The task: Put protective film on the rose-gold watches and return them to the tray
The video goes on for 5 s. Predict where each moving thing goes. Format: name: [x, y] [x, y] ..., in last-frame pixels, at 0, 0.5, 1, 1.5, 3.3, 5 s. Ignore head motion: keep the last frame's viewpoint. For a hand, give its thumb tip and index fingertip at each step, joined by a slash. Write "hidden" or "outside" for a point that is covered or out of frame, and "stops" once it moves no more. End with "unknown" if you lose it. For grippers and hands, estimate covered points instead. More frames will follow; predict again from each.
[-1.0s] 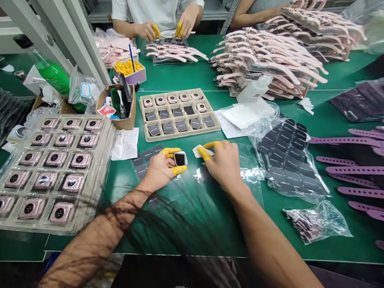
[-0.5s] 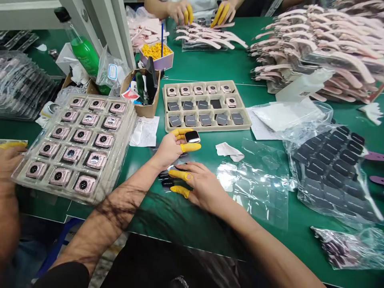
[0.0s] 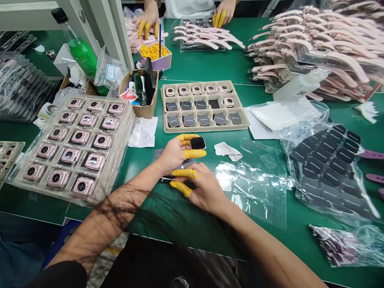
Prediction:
rose-gold watch body: [197, 143] [204, 155] [204, 157] [204, 158] [205, 158] [215, 100]
rose-gold watch body: [229, 102] [229, 102] [229, 102] [229, 102] [229, 102] [200, 142]
clear sheet of black protective films: [169, 173] [178, 172] stops
black protective film: hidden [210, 180] [208, 159] [208, 159] [205, 157] hidden
left hand: [208, 157]/[199, 139] [210, 169]/[208, 148] [205, 169]/[207, 149] [205, 169]/[207, 150] [207, 169]/[207, 150] [212, 141]/[202, 140]
right hand: [176, 182]/[172, 179] [212, 174]/[213, 174] [208, 158]/[213, 154] [208, 156]/[212, 155] [217, 151]/[222, 149] [210, 160]/[208, 147]

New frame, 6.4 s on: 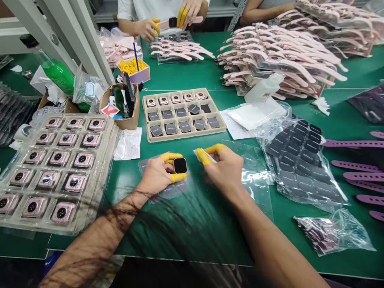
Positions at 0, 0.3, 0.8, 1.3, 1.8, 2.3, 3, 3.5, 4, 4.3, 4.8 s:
rose-gold watch body: [180, 166] [179, 164] [178, 163] [169, 154] [169, 153] [182, 168] [182, 168] [174, 154] [196, 122] [206, 106] [206, 106]
clear sheet of black protective films: [165, 182] [165, 182] [165, 182] [162, 185] [161, 186] [157, 181] [157, 181] [157, 181] [160, 181] [157, 181] [157, 178]
black protective film: hidden hidden hidden hidden [188, 191] [183, 169] [182, 168] [175, 154] hidden hidden hidden
left hand: [187, 178]/[183, 159] [187, 177]/[182, 158] [188, 176]/[180, 157] [180, 164]/[172, 152] [181, 165]/[172, 150] [185, 179]/[185, 161] [185, 180]/[185, 161] [187, 167]/[178, 148] unknown
right hand: [194, 153]/[198, 161] [196, 155]/[200, 161] [203, 150]/[207, 149] [179, 178]/[176, 173] [196, 188]/[199, 187] [184, 168]/[188, 162] [183, 166]/[187, 161] [191, 156]/[190, 153] [172, 168]/[171, 167] [172, 168]/[170, 168] [189, 155]/[188, 149]

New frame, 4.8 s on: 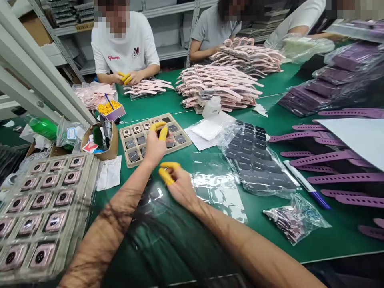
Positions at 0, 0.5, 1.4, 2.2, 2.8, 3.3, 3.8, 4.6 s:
rose-gold watch body: [161, 130] [148, 188] [154, 185] [155, 189] [154, 186] [154, 185] [157, 188] [157, 187]
small white wiping cloth: [175, 171] [175, 171] [171, 182] [161, 185] [164, 184] [162, 185] [169, 186] [169, 173]
left hand: [165, 131]/[166, 127] [162, 191]/[157, 181] [164, 192]/[161, 179] [168, 202]/[162, 181] [165, 198]/[158, 179] stops
right hand: [161, 175]/[159, 169] [161, 190]/[155, 191] [165, 181]/[168, 184] [161, 184]/[159, 184] [161, 183]/[162, 184] [163, 186]/[163, 185] [173, 183]/[168, 187] [162, 177]/[164, 177]

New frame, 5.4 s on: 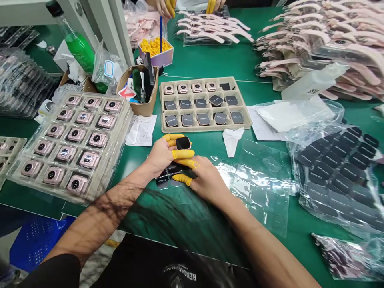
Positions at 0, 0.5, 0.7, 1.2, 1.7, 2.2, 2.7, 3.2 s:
rose-gold watch body: [183, 143] [186, 144] [185, 143] [196, 162] [196, 164] [196, 161] stops
left hand: [195, 153]/[184, 139] [197, 154]/[187, 140] [197, 155]/[186, 138] [200, 174]/[202, 156] [198, 174]/[201, 158] [202, 174]/[199, 156] [202, 171]/[196, 152] [201, 171]/[197, 153]
right hand: [176, 177]/[175, 166] [181, 169]/[178, 168] [189, 175]/[184, 180] [199, 161]/[203, 158] [198, 160]/[203, 157] [208, 149]/[212, 149] [200, 157]/[202, 155] [197, 158]/[200, 157]

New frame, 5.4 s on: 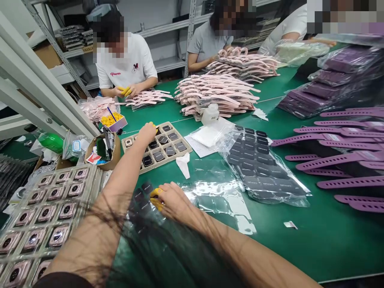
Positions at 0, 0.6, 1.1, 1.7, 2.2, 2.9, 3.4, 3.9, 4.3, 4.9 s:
rose-gold watch body: [156, 130] [158, 204] [157, 194] [157, 184] [159, 189] [161, 192] [160, 191] [145, 178] [155, 187] [153, 185]
small white wiping cloth: [184, 164] [184, 164] [184, 164] [186, 170] [170, 182] [163, 192] [165, 186] [184, 172] stops
clear sheet of black protective films: [144, 204] [138, 207] [138, 207] [138, 207] [138, 207] [138, 207] [138, 207] [138, 207] [146, 220] [145, 221]
left hand: [160, 131]/[157, 127] [170, 215]/[166, 207] unknown
right hand: [153, 203]/[153, 201] [171, 199]/[158, 199] [176, 199]/[170, 202] [184, 168]/[187, 168] [166, 183]/[170, 177] [164, 190]/[163, 190] [163, 186]/[166, 187] [160, 198]/[158, 191] [152, 220]/[144, 220] [153, 220]/[146, 219]

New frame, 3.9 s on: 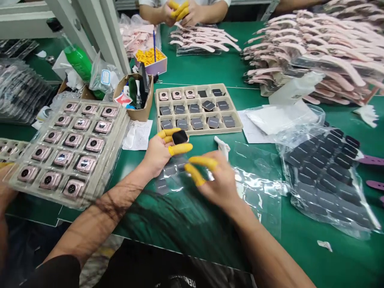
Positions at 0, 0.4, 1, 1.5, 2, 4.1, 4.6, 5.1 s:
rose-gold watch body: [180, 138] [187, 151] [187, 149] [187, 149] [193, 158] [204, 87] stops
rose-gold watch body: [190, 94] [190, 94] [190, 94] [190, 94] [190, 94] hidden [191, 85] [196, 146]
clear sheet of black protective films: [172, 174] [169, 179] [167, 179] [168, 178] [175, 180] [171, 166] [172, 166] [187, 174]
black protective film: hidden hidden hidden hidden [206, 170] [205, 86] stops
left hand: [194, 151]/[182, 133] [198, 165]/[189, 146] [199, 165]/[189, 144] [199, 163]/[188, 143] [202, 175]/[196, 151] [195, 89]/[193, 80] [203, 77]/[198, 79] [210, 150]/[197, 146]
right hand: [191, 165]/[191, 157] [173, 181]/[166, 178] [175, 182]/[168, 178] [176, 177]/[171, 175] [209, 167]/[212, 164] [178, 166]/[179, 161] [180, 167]/[175, 161] [201, 153]/[200, 143]

